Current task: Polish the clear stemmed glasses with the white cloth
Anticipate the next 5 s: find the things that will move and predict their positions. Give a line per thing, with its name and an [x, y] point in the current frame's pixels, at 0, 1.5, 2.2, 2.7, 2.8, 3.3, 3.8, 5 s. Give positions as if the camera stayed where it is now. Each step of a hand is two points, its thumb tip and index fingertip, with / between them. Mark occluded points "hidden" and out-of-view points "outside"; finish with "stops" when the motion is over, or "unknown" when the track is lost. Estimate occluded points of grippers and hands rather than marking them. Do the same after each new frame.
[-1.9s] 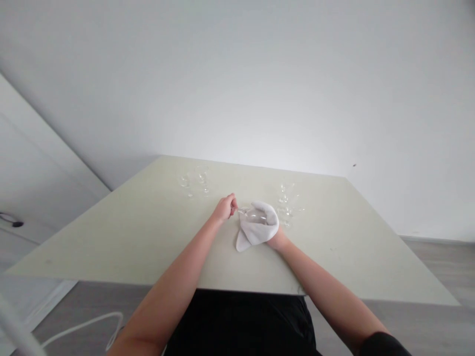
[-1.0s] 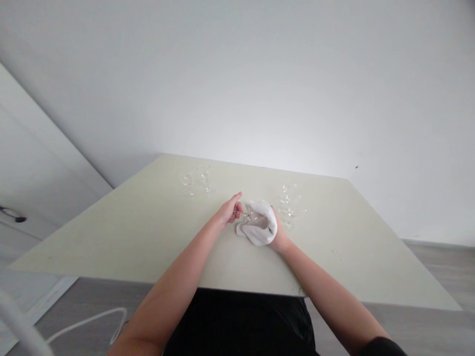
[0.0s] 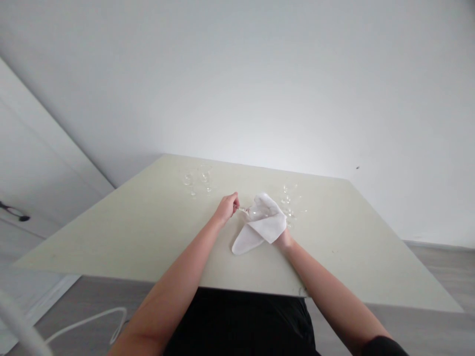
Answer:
white cloth: [261, 226] [263, 242] [263, 235] [262, 230] [265, 228] [265, 232] [259, 239] [259, 238]
clear stemmed glass: [255, 212] [257, 222] [254, 220] [261, 212] [264, 211] [268, 207] [255, 211] [257, 211]
left hand: [237, 193]/[236, 207] [246, 200]/[243, 211] [247, 199]/[244, 210] [247, 198]/[243, 206] [252, 206]/[247, 212] [249, 198]/[248, 208] [260, 216]/[260, 205] [259, 215]/[260, 207]
right hand: [260, 218]/[259, 202] [256, 229]/[257, 230] unknown

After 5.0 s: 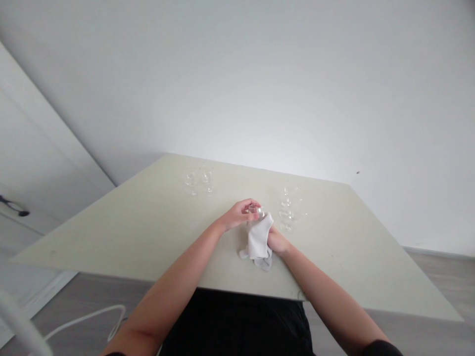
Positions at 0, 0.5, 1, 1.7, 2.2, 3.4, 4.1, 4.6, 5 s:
white cloth: [258, 240] [262, 242] [261, 243] [256, 241] [256, 241] [254, 241] [255, 240] [257, 251] [259, 259]
clear stemmed glass: [257, 213] [257, 213] [255, 212] [255, 212] [256, 212] [250, 203] [250, 202] [247, 199] [253, 206]
left hand: [259, 217]/[260, 209] [259, 216]/[260, 206] [260, 218]/[258, 204] [261, 219]/[261, 207] [262, 224]/[262, 212] [255, 215]/[255, 195] [256, 214]/[254, 193] [254, 206]/[249, 188] [261, 216]/[257, 197]
right hand: [253, 233]/[253, 226] [254, 235]/[254, 229] [252, 234]/[252, 231] [251, 235]/[252, 230] [251, 232]/[252, 230] [254, 224]/[251, 222] [252, 227]/[252, 220] [251, 231]/[250, 228] [248, 243]/[247, 243]

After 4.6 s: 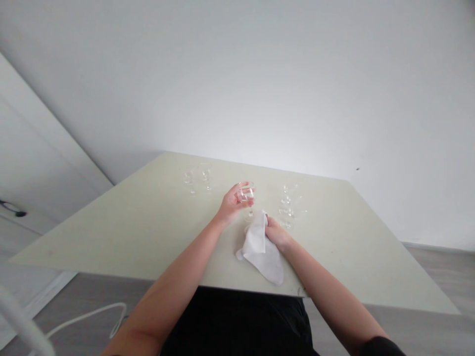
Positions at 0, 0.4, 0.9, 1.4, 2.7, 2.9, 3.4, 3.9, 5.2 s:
white cloth: [258, 248] [260, 256] [264, 269] [264, 268] [264, 267] stops
clear stemmed glass: [247, 197] [253, 203] [254, 206] [265, 205] [277, 192] stops
clear stemmed glass: [206, 177] [206, 177] [206, 177] [206, 177] [206, 177] [206, 177] [206, 177] hidden [217, 181]
left hand: [254, 203]/[249, 185] [262, 214]/[257, 194] [256, 222]/[255, 212] [260, 220]/[259, 218] [274, 223]/[271, 205] [272, 221]/[270, 204] [271, 220]/[269, 204] [228, 182]/[214, 165] [228, 182]/[216, 177]
right hand: [251, 228]/[251, 226] [249, 240]/[248, 241] [251, 258]/[250, 260] [251, 259]/[246, 261] [250, 256]/[250, 258] [250, 257]/[250, 258] [250, 257]/[249, 257] [253, 259]/[249, 261] [252, 251]/[247, 254]

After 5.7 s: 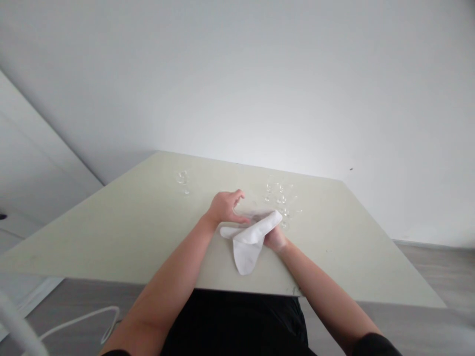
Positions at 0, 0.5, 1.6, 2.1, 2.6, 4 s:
white cloth: [250, 237] [254, 242] hidden [256, 236] [258, 236] [257, 226]
left hand: [250, 218]/[243, 200] [260, 229]/[255, 213] [244, 191]/[240, 205] [243, 191]/[237, 205] [244, 190]/[239, 207] [244, 186]/[235, 201]
right hand: [264, 212]/[247, 219] [254, 220]/[253, 214] unknown

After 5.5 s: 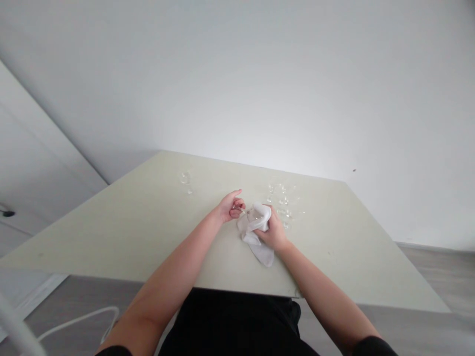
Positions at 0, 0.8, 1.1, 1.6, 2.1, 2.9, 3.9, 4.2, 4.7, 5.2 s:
white cloth: [255, 228] [262, 230] [258, 230] [259, 231] [258, 237] [254, 234] [259, 242] [255, 240] [260, 245] [258, 235]
clear stemmed glass: [253, 215] [264, 209] [261, 207] [260, 206] [257, 204] [257, 205] [259, 207] stops
left hand: [244, 190]/[234, 204] [264, 209]/[256, 212] [262, 204]/[263, 201] [259, 202]/[252, 204] [255, 204]/[252, 195] [260, 210]/[259, 199] [258, 211]/[262, 205] [258, 211]/[265, 205] [255, 210]/[262, 201] [252, 211]/[263, 202]
right hand: [253, 228]/[257, 209] [266, 213]/[268, 209] [257, 221]/[259, 210] [255, 219]/[256, 214] [257, 222]/[254, 225] [252, 222]/[254, 226] [254, 228]/[254, 227] stops

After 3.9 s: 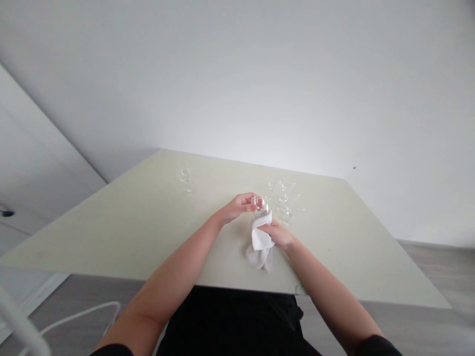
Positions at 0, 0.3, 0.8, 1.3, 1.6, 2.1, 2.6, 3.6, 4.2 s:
white cloth: [260, 240] [256, 238] [261, 243] [259, 233] [258, 227] [253, 233] [255, 235] [259, 238] [256, 246]
clear stemmed glass: [260, 205] [258, 205] [258, 206] [259, 207] [252, 199] [247, 193] [252, 198] [246, 192] [252, 199]
left hand: [259, 208]/[263, 203] [259, 209]/[266, 202] [256, 208]/[263, 199] [253, 209]/[264, 200] [250, 193]/[254, 188] [247, 195]/[250, 181] [252, 202]/[259, 189] [247, 191]/[249, 180] [263, 209]/[262, 190]

